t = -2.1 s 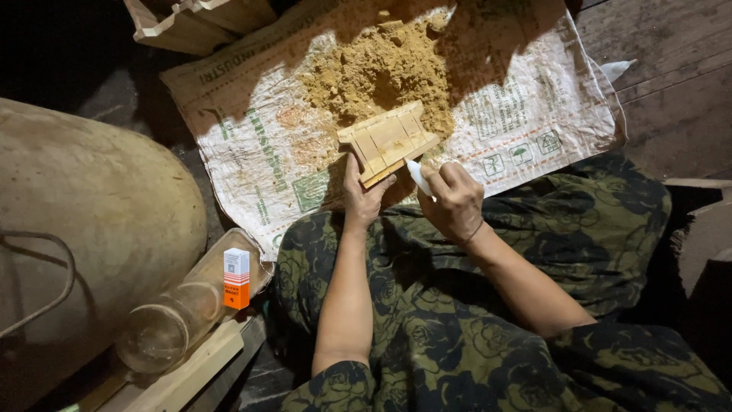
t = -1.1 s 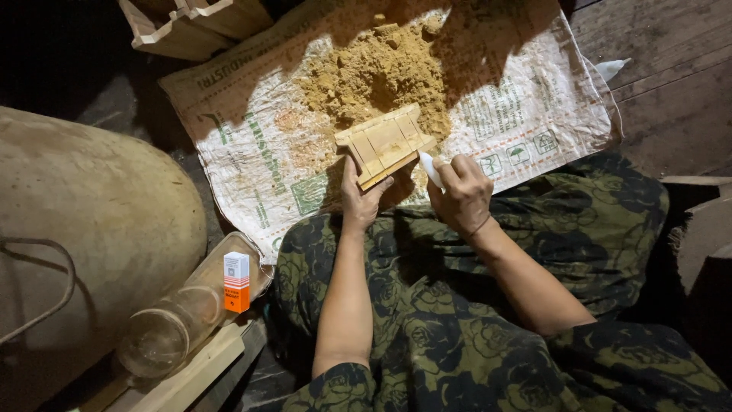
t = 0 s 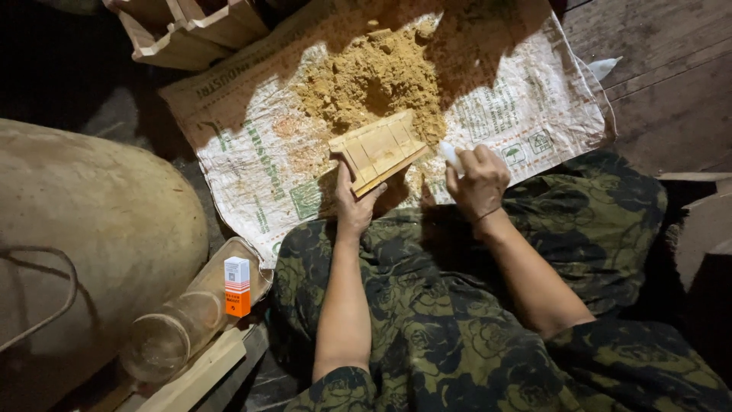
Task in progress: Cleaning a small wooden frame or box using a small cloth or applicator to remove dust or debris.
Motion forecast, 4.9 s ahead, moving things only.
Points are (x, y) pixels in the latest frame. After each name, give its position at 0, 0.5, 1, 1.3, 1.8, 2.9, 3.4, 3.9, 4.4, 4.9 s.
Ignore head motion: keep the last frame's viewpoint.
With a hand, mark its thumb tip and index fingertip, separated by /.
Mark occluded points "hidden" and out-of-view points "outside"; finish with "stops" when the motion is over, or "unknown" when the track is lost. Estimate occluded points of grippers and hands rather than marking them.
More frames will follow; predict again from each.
small wooden box frame: (379, 152) (331, 159) (333, 159) (329, 167) (381, 176) (346, 160) (353, 160) (371, 157) (375, 175) (381, 177)
small white glue bottle: (452, 158) (475, 132) (466, 127) (462, 137) stops
left hand: (386, 186)/(354, 150) (365, 185)/(334, 155) (375, 169)/(342, 159) (357, 188)/(340, 192) (375, 229)/(374, 216) (361, 180)/(366, 168) (381, 185)/(308, 155) (407, 189)/(326, 157) (396, 209)/(328, 152) (399, 208)/(334, 148)
right hand: (452, 161)/(457, 152) (463, 143)/(477, 128) (462, 129)/(467, 118) (481, 135)/(480, 107) (417, 163)/(416, 159) (415, 130)/(413, 121) (406, 116)/(408, 118) (417, 126)/(415, 126) (406, 138)/(405, 135) (401, 147)/(401, 141)

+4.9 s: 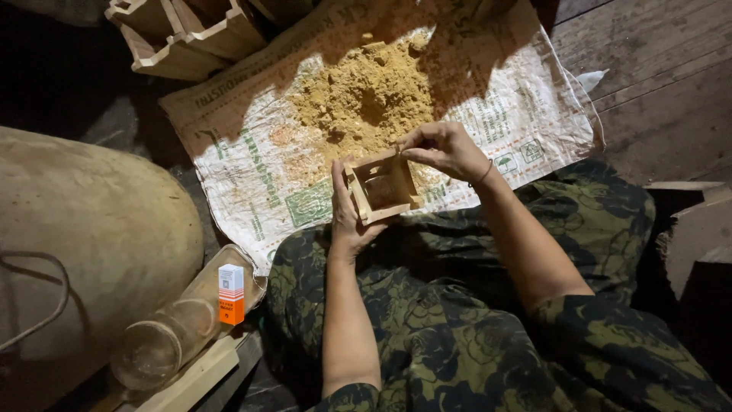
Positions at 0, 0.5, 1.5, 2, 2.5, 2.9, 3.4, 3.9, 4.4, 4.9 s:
left hand: (400, 217)/(336, 157) (401, 221)/(339, 159) (408, 217)/(343, 158) (409, 206)/(349, 154) (421, 195)/(364, 155) (412, 194)/(365, 157) (407, 200)/(358, 159) (412, 203)/(362, 159) (410, 208)/(363, 158) (401, 206)/(333, 155)
right hand: (403, 157)/(403, 151) (406, 157)/(402, 142) (413, 129)/(412, 128) (418, 110)/(421, 117) (394, 169)/(387, 163) (378, 168)/(373, 164) (387, 179)/(380, 164) (386, 176)/(372, 164) (383, 178)/(366, 169) (434, 120)/(428, 114)

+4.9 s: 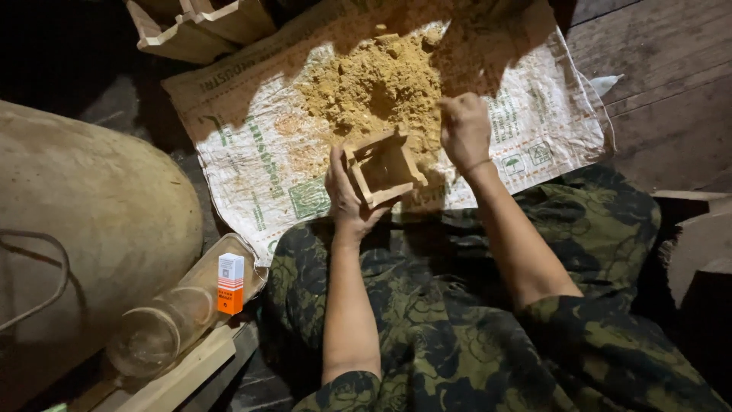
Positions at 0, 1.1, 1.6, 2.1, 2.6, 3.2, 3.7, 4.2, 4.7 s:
left hand: (406, 199)/(338, 144) (407, 199)/(337, 142) (408, 196)/(338, 141) (410, 196)/(341, 143) (410, 194)/(339, 140) (409, 197)/(338, 141) (412, 191)/(341, 139) (402, 185)/(346, 142) (412, 185)/(347, 137)
right hand: (442, 113)/(436, 107) (428, 170)/(427, 175) (437, 176)/(427, 177) (440, 176)/(428, 181) (444, 181)/(426, 188) (441, 138)/(436, 135) (441, 131)/(439, 134) (388, 196)/(391, 199) (384, 197)/(385, 191)

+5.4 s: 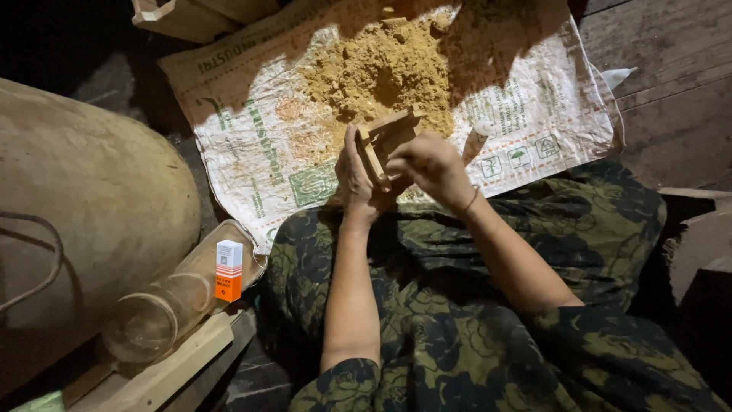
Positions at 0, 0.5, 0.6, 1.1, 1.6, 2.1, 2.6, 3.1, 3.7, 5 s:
small wooden box frame: (391, 147) (400, 151) (398, 150) (394, 146) (393, 147) (391, 149) (397, 149) (396, 151) (403, 154) (405, 155)
small white glue bottle: (476, 140) (476, 140) (476, 140) (476, 140) (476, 140) (476, 140) (476, 140) (499, 140) (487, 181) (480, 184)
left hand: (409, 170)/(351, 126) (411, 177)/(351, 125) (414, 180)/(351, 123) (412, 178)/(354, 122) (414, 173)/(353, 120) (411, 173)/(351, 123) (417, 177)/(355, 122) (422, 192)/(351, 127) stops
right hand: (393, 163)/(393, 156) (432, 121)/(437, 122) (432, 120)/(438, 122) (397, 179)/(401, 180) (392, 176)/(391, 174) (389, 176)/(391, 171) (492, 150)/(522, 132) (480, 138)/(487, 125) (478, 178)/(478, 163) (474, 178)/(473, 171)

